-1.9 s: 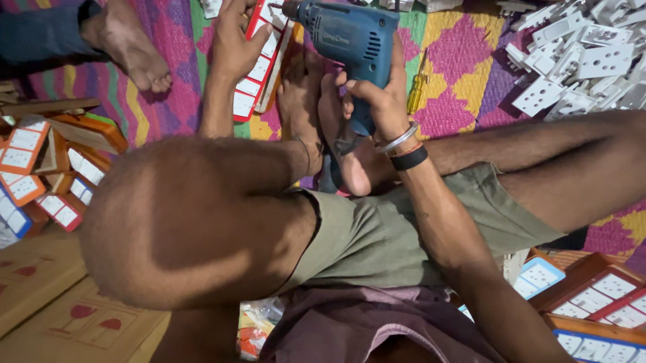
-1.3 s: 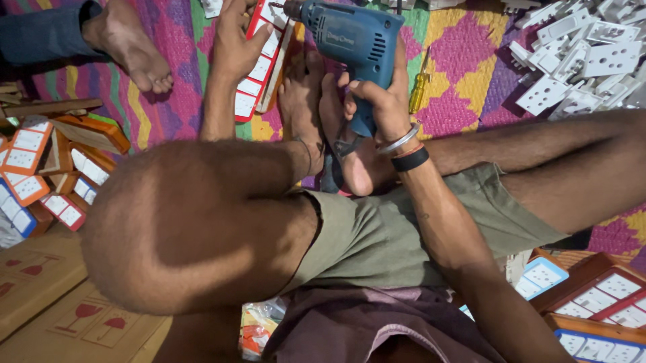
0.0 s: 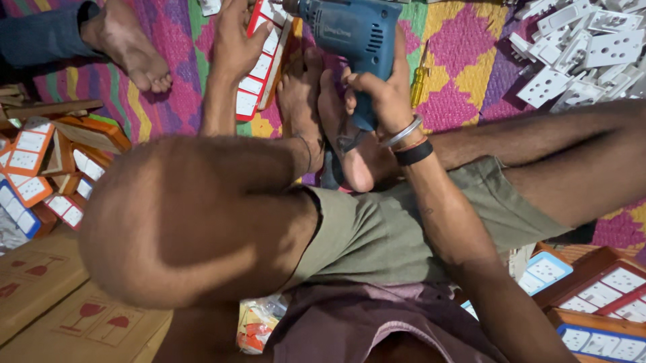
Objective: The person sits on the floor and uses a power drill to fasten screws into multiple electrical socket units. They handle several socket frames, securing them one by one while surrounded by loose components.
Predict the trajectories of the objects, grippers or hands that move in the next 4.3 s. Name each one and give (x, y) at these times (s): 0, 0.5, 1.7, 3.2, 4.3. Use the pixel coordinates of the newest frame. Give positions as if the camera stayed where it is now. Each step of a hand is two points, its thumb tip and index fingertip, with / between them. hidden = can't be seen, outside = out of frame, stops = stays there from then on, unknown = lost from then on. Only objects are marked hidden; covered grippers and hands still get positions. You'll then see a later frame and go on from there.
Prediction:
blue power drill: (354, 36) (351, 37) (340, 61) (346, 69) (341, 80)
left hand: (270, 25)/outside (273, 26)/(266, 1) (259, 52)/(249, 21) (258, 56)/(250, 35) (255, 72)/(246, 46)
right hand: (356, 81)/(387, 15) (350, 79)/(387, 15) (342, 105)/(370, 40) (347, 112)/(367, 52) (343, 124)/(359, 68)

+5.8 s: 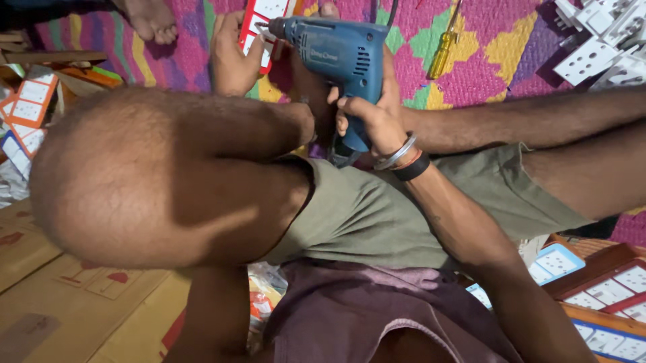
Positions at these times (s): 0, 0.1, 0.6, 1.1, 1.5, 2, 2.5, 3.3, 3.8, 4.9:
blue power drill: (342, 56) (341, 55) (334, 56) (331, 65) (324, 72) (318, 70) (324, 59) (434, 15) (445, 37) (464, 43)
red-framed wooden socket box: (263, 28) (267, 28) (271, 28) (269, 30) (273, 31) (274, 29) (272, 28) (247, 4) outside hidden
left hand: (259, 35)/(250, 18) (258, 35)/(250, 19) (259, 38)/(252, 18) (252, 53)/(243, 31) (253, 50)/(242, 35) (252, 48)/(241, 38) (252, 48)/(241, 37) (269, 42)/(230, 11) (285, 34)/outside unknown
right hand: (345, 102)/(371, 31) (346, 101)/(374, 30) (342, 103)/(374, 32) (344, 115)/(369, 44) (339, 121)/(362, 46) (332, 117)/(358, 44) (342, 110)/(368, 32) (423, 62)/(436, 20) (412, 62)/(411, 48) (392, 35)/(384, 26)

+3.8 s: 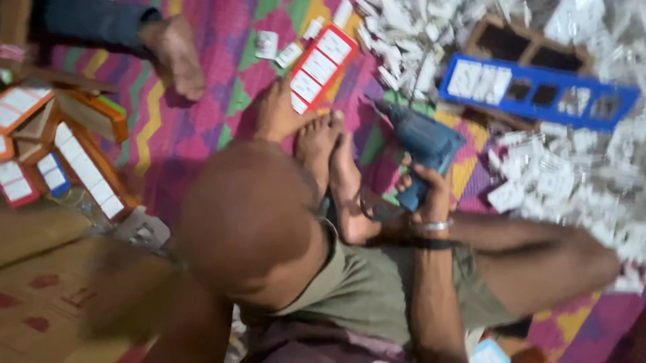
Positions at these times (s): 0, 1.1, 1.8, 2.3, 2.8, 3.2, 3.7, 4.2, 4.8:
blue power drill: (424, 141) (439, 151) (439, 152) (406, 138) (383, 121) (351, 104) (359, 110) (375, 94) (375, 94)
red-framed wooden socket box: (322, 67) hidden hidden hidden outside stops
blue-framed wooden socket box: outside outside outside outside outside outside outside outside (468, 141)
right hand: (418, 164)/(415, 153) (404, 141)/(397, 132) (405, 142)/(395, 133) (385, 128)/(393, 111) (379, 125)/(404, 97) (376, 134)/(406, 114) (421, 195)/(451, 185) outside (455, 174)/(487, 127)

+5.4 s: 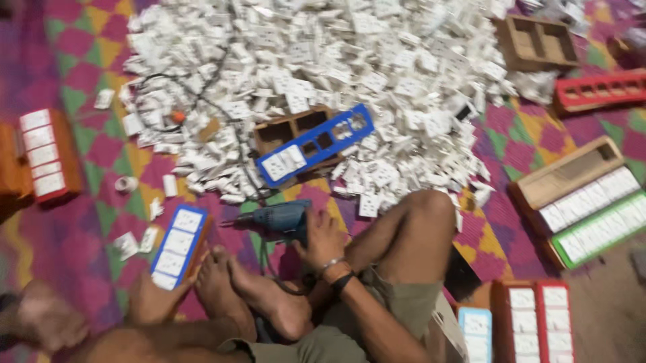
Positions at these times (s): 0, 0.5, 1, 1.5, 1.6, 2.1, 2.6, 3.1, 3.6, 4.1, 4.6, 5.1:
blue power drill: (284, 219) (289, 213) (297, 213) (298, 214) (300, 210) (295, 208) (280, 224) (293, 219) (294, 212) (296, 212) (299, 209) (303, 208)
blue-framed wooden socket box: (181, 247) (193, 244) (203, 236) (204, 232) (207, 226) (206, 243) (211, 232) (221, 229) (232, 229) (235, 229) stops
left hand: (195, 283)/(160, 273) (209, 268)/(177, 259) (214, 257)/(181, 242) (209, 242)/(178, 226) (205, 242)/(178, 228) (204, 242)/(184, 233) (207, 221)/(188, 205) (218, 214)/(204, 196) (226, 219)/(215, 206) (227, 222)/(217, 206) (230, 220)/(220, 208) (231, 220)/(220, 215)
right hand: (296, 242)/(310, 206) (305, 221)/(304, 226) (308, 222)/(298, 227) (309, 219)/(299, 226) (309, 222)/(299, 225) (294, 243)/(297, 208) (271, 254)/(275, 216) (275, 248)/(284, 210) (275, 251)/(281, 215) (278, 250)/(282, 217) stops

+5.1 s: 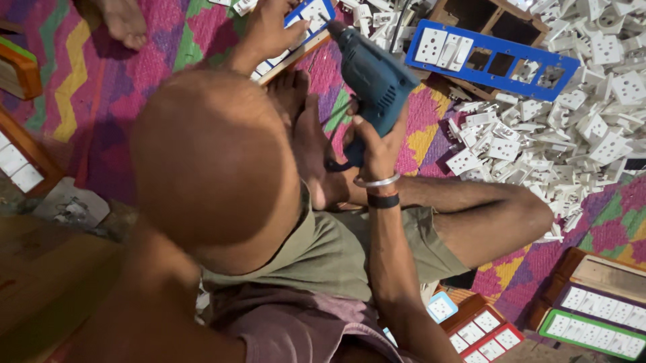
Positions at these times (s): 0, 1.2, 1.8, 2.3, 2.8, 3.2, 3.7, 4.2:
blue power drill: (378, 79) (355, 84) (354, 85) (350, 85) (350, 93) (345, 88) (347, 94) (327, 95)
left hand: (307, 24)/(299, 6) (296, 29)/(289, 14) (296, 29)/(288, 14) (298, 29)/(290, 12) (286, 39)/(283, 13) (287, 42)/(281, 25) (277, 48)/(279, 18) (275, 45)/(270, 28)
right hand: (356, 120)/(384, 89) (339, 126)/(368, 92) (337, 126)/(371, 92) (335, 126)/(374, 90) (335, 132)/(372, 94) (332, 132)/(366, 95) (332, 135)/(365, 96) (318, 138)/(352, 99)

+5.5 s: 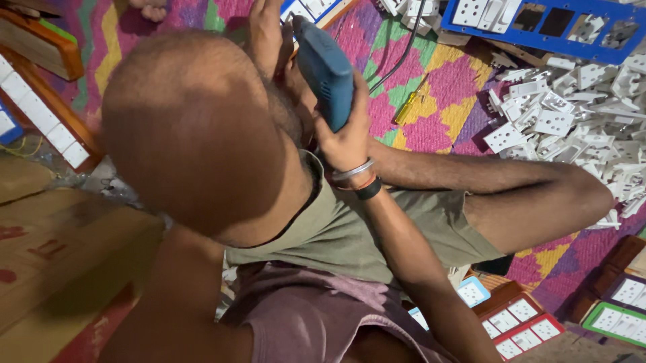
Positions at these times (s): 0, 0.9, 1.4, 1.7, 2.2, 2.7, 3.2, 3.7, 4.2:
blue power drill: (325, 69) (322, 76) (321, 77) (317, 78) (312, 73) (301, 87) (288, 93) stops
blue-framed wooden socket box: (313, 10) (282, 26) (277, 26) (275, 24) (274, 20) (266, 37) (258, 46) (252, 46) (257, 44)
left hand: (219, 108)/(194, 96) (206, 84)/(158, 81) (207, 72)/(142, 78) (209, 63)/(135, 77) (215, 49)/(122, 72) (178, 107)/(167, 98) (195, 125)/(176, 120) (188, 121)/(162, 115) (183, 120)/(160, 114)
right hand: (319, 113)/(353, 69) (318, 127)/(350, 80) (316, 125)/(346, 79) (315, 127)/(348, 81) (313, 124)/(340, 75) (302, 133)/(325, 83) (295, 141)/(315, 91) (296, 141)/(315, 90) (298, 137)/(319, 87)

